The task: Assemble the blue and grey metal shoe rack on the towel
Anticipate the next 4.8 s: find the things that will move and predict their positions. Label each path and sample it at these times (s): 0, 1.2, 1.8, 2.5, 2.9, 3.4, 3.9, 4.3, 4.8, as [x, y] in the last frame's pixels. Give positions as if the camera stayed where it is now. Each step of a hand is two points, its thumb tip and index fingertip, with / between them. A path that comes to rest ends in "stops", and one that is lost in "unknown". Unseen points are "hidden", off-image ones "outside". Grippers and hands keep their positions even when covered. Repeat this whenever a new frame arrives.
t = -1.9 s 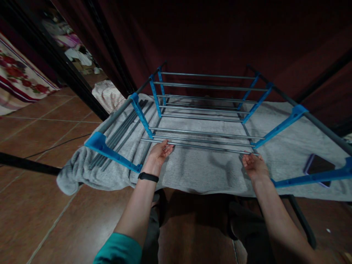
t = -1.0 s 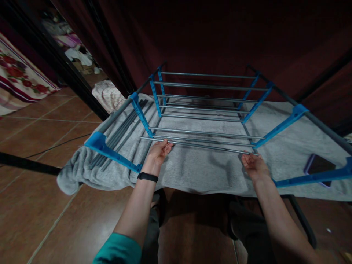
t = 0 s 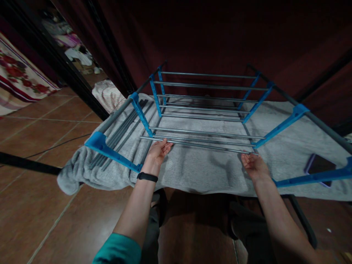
grey metal rod: [199, 145] [199, 145] [199, 146] [199, 144] [196, 143] [183, 135] [162, 127] [136, 97] [163, 74]
left hand: [167, 140]/[165, 141] [167, 141]/[167, 140] [167, 142]/[167, 141] [174, 141]/[173, 141] [186, 140]/[184, 140] [195, 139]/[192, 136] [201, 141]/[198, 139] [203, 144]/[200, 141] [193, 141]/[192, 134]
right hand: [248, 156]/[255, 155] [249, 156]/[255, 154] [250, 156]/[255, 153] [250, 156]/[256, 153] [249, 157]/[256, 154] [241, 157]/[243, 156] [230, 154]/[231, 154] [215, 162]/[215, 161] [216, 161]/[215, 158]

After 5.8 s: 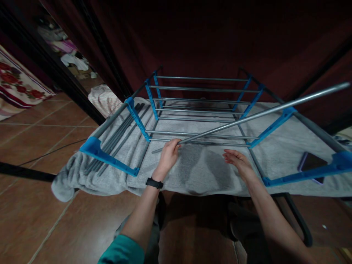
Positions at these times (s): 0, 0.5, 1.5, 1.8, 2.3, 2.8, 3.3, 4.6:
grey metal rod: [239, 122] [204, 140] [191, 150] [194, 152] [199, 152] [201, 150] [202, 149] [199, 147]
left hand: [178, 146]/[183, 143] [170, 148]/[176, 146] [169, 153]/[175, 152] [170, 155]/[174, 154] [167, 154]/[168, 152] [156, 150]/[158, 149] [152, 146]/[153, 143] [153, 140]/[148, 139]
right hand: [226, 154]/[225, 152] [230, 153]/[228, 149] [243, 151]/[244, 149] [245, 152]/[246, 150] [249, 153]/[249, 151] [252, 153]/[252, 151] [254, 154]/[254, 153] [250, 155]/[251, 153]

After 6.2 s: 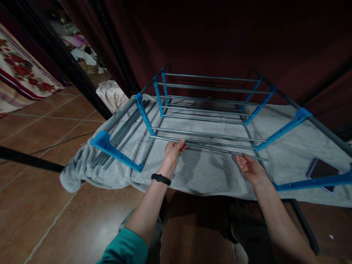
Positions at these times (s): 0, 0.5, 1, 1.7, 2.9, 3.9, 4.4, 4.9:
grey metal rod: [208, 147] [205, 148] [205, 147] [206, 149] [208, 153] [208, 154] [212, 153] [214, 153]
left hand: [187, 139]/[183, 143] [191, 144]/[188, 144] [193, 145]/[190, 145] [194, 150]/[196, 150] [188, 154]/[192, 154] stops
right hand: [243, 157]/[244, 155] [239, 157]/[240, 155] [239, 158]/[240, 155] [239, 158]/[240, 155] [239, 157]/[240, 156] [239, 158]/[240, 156] [239, 153]/[241, 155] [238, 152]/[242, 155]

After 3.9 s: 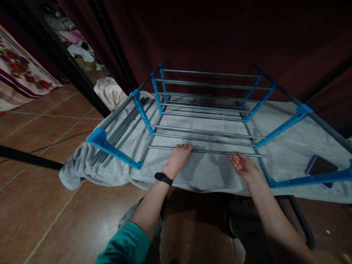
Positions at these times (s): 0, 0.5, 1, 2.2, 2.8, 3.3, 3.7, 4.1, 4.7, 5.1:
grey metal rod: [207, 151] [211, 150] [213, 150] [212, 152] [211, 150] [214, 143] [205, 135] [203, 133] [202, 131] [201, 127]
left hand: [186, 151]/[190, 151] [187, 152]/[191, 153] [188, 153]/[192, 153] [191, 156]/[193, 154] [189, 153]/[191, 152] [176, 142]/[179, 141] [171, 137]/[174, 136] [171, 137]/[173, 136] [174, 134]/[176, 132] [172, 129]/[177, 123]
right hand: [238, 155]/[239, 153] [238, 150]/[240, 152] [237, 150]/[241, 152] [237, 151]/[241, 154] [239, 150]/[242, 152] [243, 145]/[246, 147] [245, 132]/[246, 135] [243, 128]/[243, 130] [245, 126]/[245, 129] [248, 124]/[247, 127]

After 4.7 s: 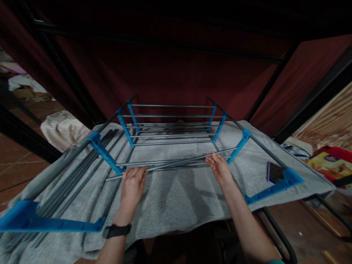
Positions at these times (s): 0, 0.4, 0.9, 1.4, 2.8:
grey metal rod: [175, 163] [173, 160] [182, 152] [183, 152] [185, 154]
left hand: [145, 173]/[149, 169] [142, 168]/[148, 159] [139, 158]/[143, 149] [138, 157]/[139, 150] [138, 159]/[140, 153]

